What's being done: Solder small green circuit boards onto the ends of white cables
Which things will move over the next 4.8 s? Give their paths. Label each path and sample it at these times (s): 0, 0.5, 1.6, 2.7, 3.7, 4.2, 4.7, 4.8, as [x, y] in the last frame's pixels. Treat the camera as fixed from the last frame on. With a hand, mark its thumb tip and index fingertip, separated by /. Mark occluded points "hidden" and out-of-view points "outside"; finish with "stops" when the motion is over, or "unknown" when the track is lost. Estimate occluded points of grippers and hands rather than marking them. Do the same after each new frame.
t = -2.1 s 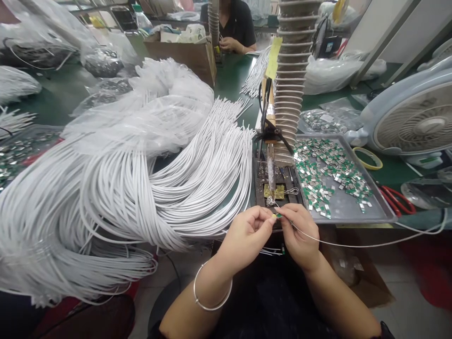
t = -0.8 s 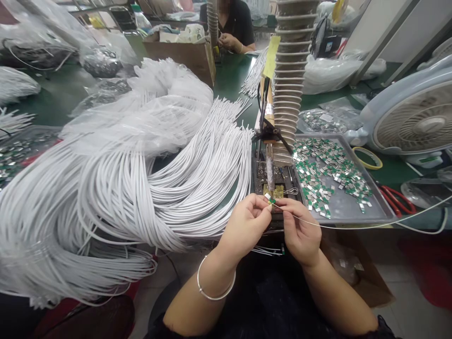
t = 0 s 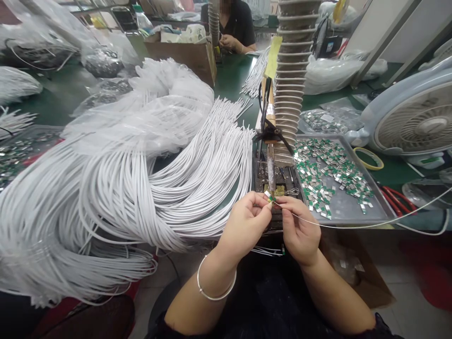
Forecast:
white cable with green circuit board: [270, 198] [271, 201] [271, 200] [283, 255] hidden hidden hidden hidden
solder wire: [357, 227] [356, 227] [357, 228] [361, 241] [372, 226] [408, 200] [414, 199] [412, 211]
left hand: [272, 205]/[268, 209] [273, 208]/[269, 212] [273, 208]/[269, 211] [278, 268]/[284, 270] [239, 206]/[240, 205] stops
right hand: [284, 212]/[277, 208] [284, 214]/[277, 212] [285, 213]/[277, 210] [284, 213]/[279, 212] [275, 212]/[273, 211] [285, 213]/[280, 210] [291, 212]/[287, 209] [294, 212]/[289, 209]

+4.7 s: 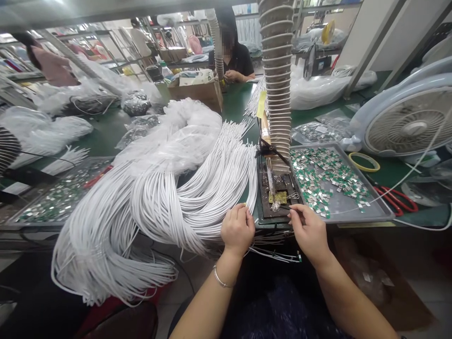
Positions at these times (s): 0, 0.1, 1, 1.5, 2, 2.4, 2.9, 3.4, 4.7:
solder wire: [388, 191] [388, 202] [360, 218] [367, 231] [362, 253] [360, 267] [359, 221] [363, 214] [356, 220]
right hand: [292, 211]/[289, 209] [293, 211]/[289, 209] [292, 207]/[288, 204] [298, 215]/[294, 210] [295, 216]/[288, 211] [291, 225]/[283, 218] [294, 215]/[291, 212] stops

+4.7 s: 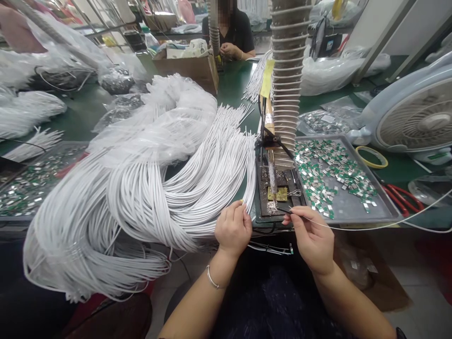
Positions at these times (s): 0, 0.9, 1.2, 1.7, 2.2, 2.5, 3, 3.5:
solder wire: [371, 229] [380, 187] [376, 177] [383, 218] [416, 205] [416, 194] [401, 209] [386, 246]
black tweezers: [285, 211] [296, 209] [308, 213] [324, 208] [320, 200] [311, 203] [288, 207] [292, 211]
clump of solder scraps: [272, 207] [283, 207] [297, 212] [333, 202] [314, 189] [301, 194] [275, 205] [277, 203]
right hand: [294, 217]/[291, 215] [306, 209]/[302, 209] [313, 210]/[310, 212] [323, 213]/[329, 208] [323, 204]/[330, 206] [322, 210]/[320, 209] [292, 210]/[284, 207] [310, 221]/[299, 213]

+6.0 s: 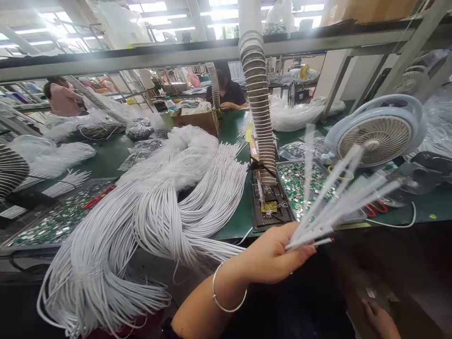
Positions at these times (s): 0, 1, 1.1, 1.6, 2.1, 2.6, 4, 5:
solder wire: hidden [362, 244] [363, 230] [361, 238] [391, 274] [375, 255] hidden [356, 271]
bunch of white cables: [300, 237] [294, 246] [293, 246] [289, 249] [282, 247] [278, 246] [271, 263] [270, 252]
left hand: [312, 251]/[312, 253] [297, 250]/[295, 266] [296, 249]/[294, 267] [293, 251]/[289, 264] [291, 255]/[279, 254] [269, 235]/[275, 240] [267, 261]/[280, 271] [275, 245]/[278, 257]
right hand: [359, 290]/[366, 307] [312, 224]/[297, 218] [312, 221]/[298, 221] [312, 218]/[310, 231] [310, 235]/[304, 249] [315, 231]/[309, 240] unknown

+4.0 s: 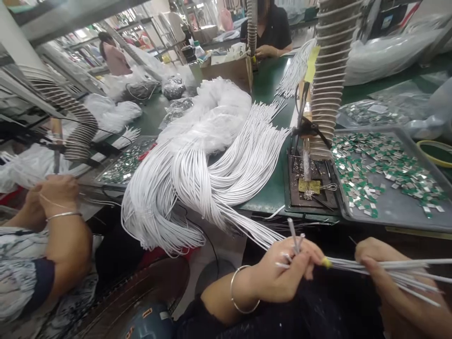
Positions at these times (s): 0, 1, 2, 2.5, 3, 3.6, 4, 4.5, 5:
solder wire: hidden outside outside [448, 288] [448, 295] [427, 285] [429, 285] [421, 289] [423, 295]
bunch of white cables: [311, 258] [305, 238] [305, 244] [290, 233] [292, 233] [298, 238] [284, 235] [287, 239] [286, 234]
left hand: [307, 255]/[322, 270] [313, 233]/[314, 246] [322, 250]/[317, 255] [306, 229]/[307, 240] [309, 231]/[307, 247] [312, 245]/[305, 258] [303, 227]/[310, 238] [299, 228]/[313, 228] [301, 224]/[307, 236]

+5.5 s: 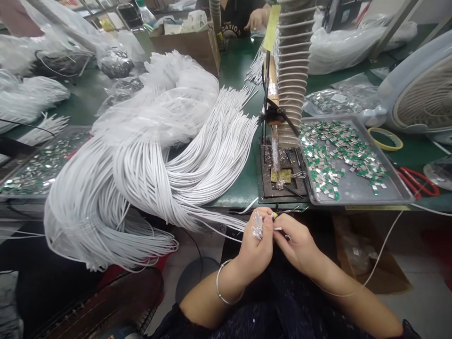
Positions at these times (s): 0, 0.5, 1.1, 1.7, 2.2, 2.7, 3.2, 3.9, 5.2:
solder wire: [371, 273] [357, 277] [359, 285] [363, 287] [392, 275] [415, 266] [389, 249] [386, 260] [353, 250]
bunch of white cables: [258, 230] [253, 220] [262, 213] [257, 213] [266, 221] [263, 216] [265, 215] [269, 217] [273, 213]
left hand: [270, 216]/[273, 221] [260, 201]/[265, 210] [269, 221]/[269, 211] [266, 206]/[264, 208] [285, 223]/[281, 229] [282, 214]/[276, 221] [279, 210]/[279, 214] [285, 214]/[281, 221] [290, 212]/[283, 217]
right hand: [273, 232]/[269, 237] [262, 242]/[260, 225] [264, 231]/[258, 233] [274, 237]/[264, 230] [292, 237]/[281, 245] [317, 262]/[299, 253] [307, 228]/[294, 224] [292, 210]/[289, 213] [293, 204]/[293, 216]

